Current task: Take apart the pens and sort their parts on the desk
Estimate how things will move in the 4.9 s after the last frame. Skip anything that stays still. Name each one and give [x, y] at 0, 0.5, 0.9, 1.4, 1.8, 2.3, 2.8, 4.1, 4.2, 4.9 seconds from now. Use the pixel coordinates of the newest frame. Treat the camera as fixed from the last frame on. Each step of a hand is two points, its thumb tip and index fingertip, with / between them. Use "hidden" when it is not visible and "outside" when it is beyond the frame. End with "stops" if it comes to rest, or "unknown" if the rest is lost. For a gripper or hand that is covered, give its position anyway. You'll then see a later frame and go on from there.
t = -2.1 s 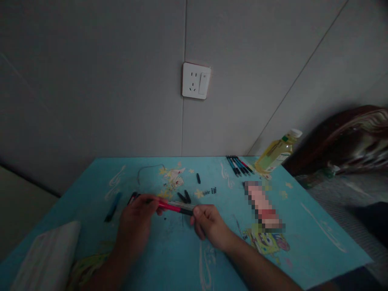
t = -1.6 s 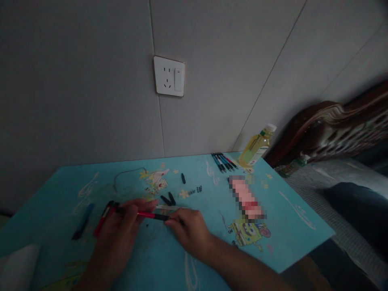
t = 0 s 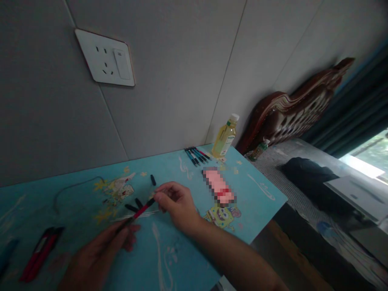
red pen with black grip: [137, 215] [149, 212] [147, 207] [131, 215] [114, 219] [109, 222] [107, 224] [181, 157] stops
left hand: [130, 237]/[132, 232] [137, 239]/[140, 238] [131, 231]/[135, 236] [106, 223]/[110, 223] [82, 223]/[91, 223] [79, 225]/[90, 221] [78, 225]/[90, 218] [125, 237]/[137, 232] [130, 239]/[141, 233] [56, 237]/[56, 236]
right hand: [153, 198]/[154, 196] [148, 209]/[150, 207] [152, 199]/[150, 201] [141, 215]/[139, 208] [141, 217]/[138, 209] [141, 222]/[141, 220] [141, 225]/[142, 226] unknown

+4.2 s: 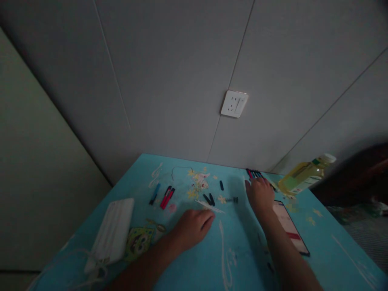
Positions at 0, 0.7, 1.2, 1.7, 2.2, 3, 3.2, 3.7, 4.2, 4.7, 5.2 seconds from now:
red pen barrel with clip: [165, 197] hidden hidden hidden [192, 191] [190, 191] [198, 196] [202, 200] [216, 202] [202, 195] [202, 195]
left hand: [212, 220]/[216, 221] [173, 192]/[171, 192] [177, 193]/[177, 189] [185, 193]/[186, 192] [193, 193]/[197, 187] [184, 185]/[183, 180] [192, 190]/[190, 187] [195, 193]/[192, 190] [207, 206]/[206, 202] [208, 204]/[208, 199] [205, 201]/[206, 196]
right hand: [248, 183]/[249, 184] [214, 211]/[211, 208] [214, 212]/[213, 213] [215, 211]/[214, 213] [212, 213]/[212, 214] [202, 187]/[198, 188] [212, 204]/[205, 199] [211, 213]/[208, 202] [227, 204]/[222, 199] [216, 214]/[210, 209] [213, 216]/[213, 217]

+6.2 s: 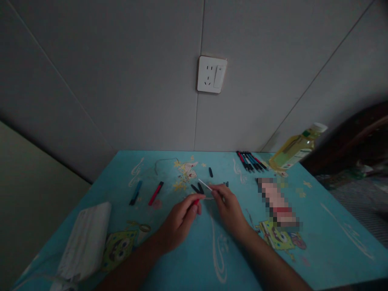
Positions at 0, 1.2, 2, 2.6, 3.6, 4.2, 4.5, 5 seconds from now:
red pen barrel with clip: [197, 205] hidden hidden hidden [196, 210] [195, 209] [195, 210] [188, 204]
thin white ink refill: [207, 187] [206, 197] [200, 207] [199, 206] [201, 207] [200, 206] [200, 207] [198, 200]
left hand: [197, 207]/[203, 199] [198, 206]/[202, 211] [202, 211]/[200, 216] [201, 210]/[199, 215] [198, 210]/[200, 216] [198, 210]/[199, 214] [198, 211]/[199, 213] [194, 204]/[196, 208]
right hand: [214, 192]/[208, 189] [205, 203]/[203, 196] [203, 207]/[201, 207] [203, 205]/[204, 209] [202, 206]/[203, 209] [203, 206]/[204, 208] [202, 206]/[203, 210] [207, 198]/[208, 207]

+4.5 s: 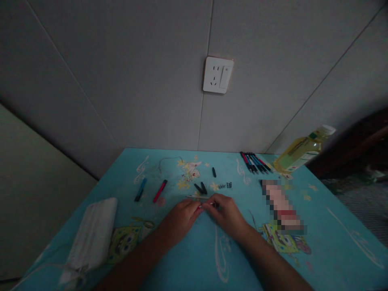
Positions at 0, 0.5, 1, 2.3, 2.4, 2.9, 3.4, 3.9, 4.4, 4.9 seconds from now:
red pen barrel with clip: [198, 209] [192, 202] [185, 195] hidden hidden hidden hidden hidden hidden hidden
thin white ink refill: [204, 205] [202, 199] [190, 189] hidden hidden hidden hidden hidden hidden hidden
small dark pen tip: hidden hidden hidden hidden [228, 181] [226, 183] [224, 184] stops
left hand: [202, 209]/[202, 212] [198, 202]/[199, 206] [191, 194]/[189, 197] [195, 200]/[198, 200] [195, 200]/[199, 199] [196, 202]/[200, 199] [196, 202]/[200, 199] [197, 203]/[201, 201] [198, 206]/[201, 204] [188, 194]/[192, 191]
right hand: [205, 205]/[206, 208] [211, 196]/[212, 206] [210, 195]/[208, 192] [232, 184]/[231, 185] [229, 184]/[228, 184] [216, 196]/[213, 196] [215, 196]/[213, 197] [215, 198]/[212, 198] [211, 203]/[207, 203] [210, 195]/[208, 190]

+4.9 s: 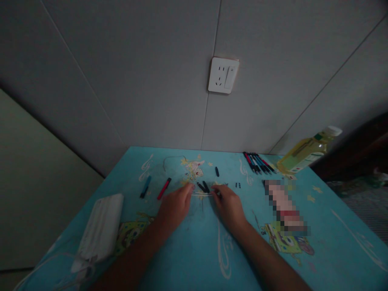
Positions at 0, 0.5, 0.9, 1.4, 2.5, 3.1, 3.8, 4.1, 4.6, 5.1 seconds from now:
red pen barrel with clip: hidden hidden hidden hidden [198, 204] [198, 201] [197, 186] [195, 186] [194, 190] [193, 195]
black pen grip section: [206, 187] [209, 184] [215, 187] [213, 189] [209, 201] [208, 199] [212, 193] [210, 194] [208, 202] [202, 213]
left hand: [192, 192]/[195, 190] [194, 193]/[193, 194] [199, 198]/[201, 200] [199, 199]/[201, 200] [201, 204]/[205, 195] [199, 205]/[204, 197] [190, 183]/[191, 181] [187, 182]/[189, 177] [187, 184]/[184, 175] [190, 186]/[187, 177]
right hand: [214, 193]/[211, 189] [213, 191]/[212, 189] [223, 189]/[220, 184] [221, 190]/[220, 185] [212, 200]/[213, 205] [212, 204]/[211, 201] [217, 196]/[214, 200] [215, 196]/[210, 205] [211, 202]/[203, 203] [221, 192]/[216, 188]

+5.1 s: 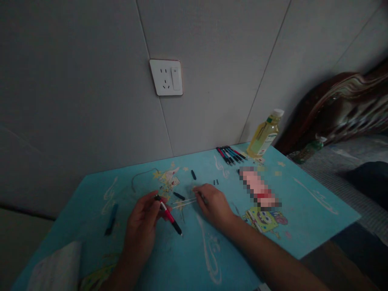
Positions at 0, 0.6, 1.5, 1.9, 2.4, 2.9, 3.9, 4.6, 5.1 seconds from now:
red pen barrel with clip: [166, 211] [162, 206] [158, 198] [165, 198] [162, 197] [163, 198] [159, 203] [176, 212] [174, 210]
black pen grip section: [177, 228] [176, 219] [179, 198] [185, 197] [182, 197] [183, 199] [178, 213] [182, 233] [180, 231]
small dark pen tip: hidden hidden [189, 198] [193, 196] [196, 196] [196, 198] hidden [186, 244] [184, 242]
left hand: [159, 203]/[156, 193] [152, 200]/[149, 193] [148, 200]/[141, 195] [153, 202]/[144, 195] [150, 201]/[142, 195] [152, 201]/[143, 195] [154, 204]/[142, 188] [177, 214]/[169, 193] [175, 208]/[167, 190]
right hand: [197, 196]/[192, 193] [201, 188]/[200, 188] [189, 200]/[187, 197] [194, 195]/[191, 199] [191, 200]/[189, 197] [190, 204]/[189, 201] [186, 210]/[184, 235] [188, 209]/[186, 222] [186, 212]/[189, 225]

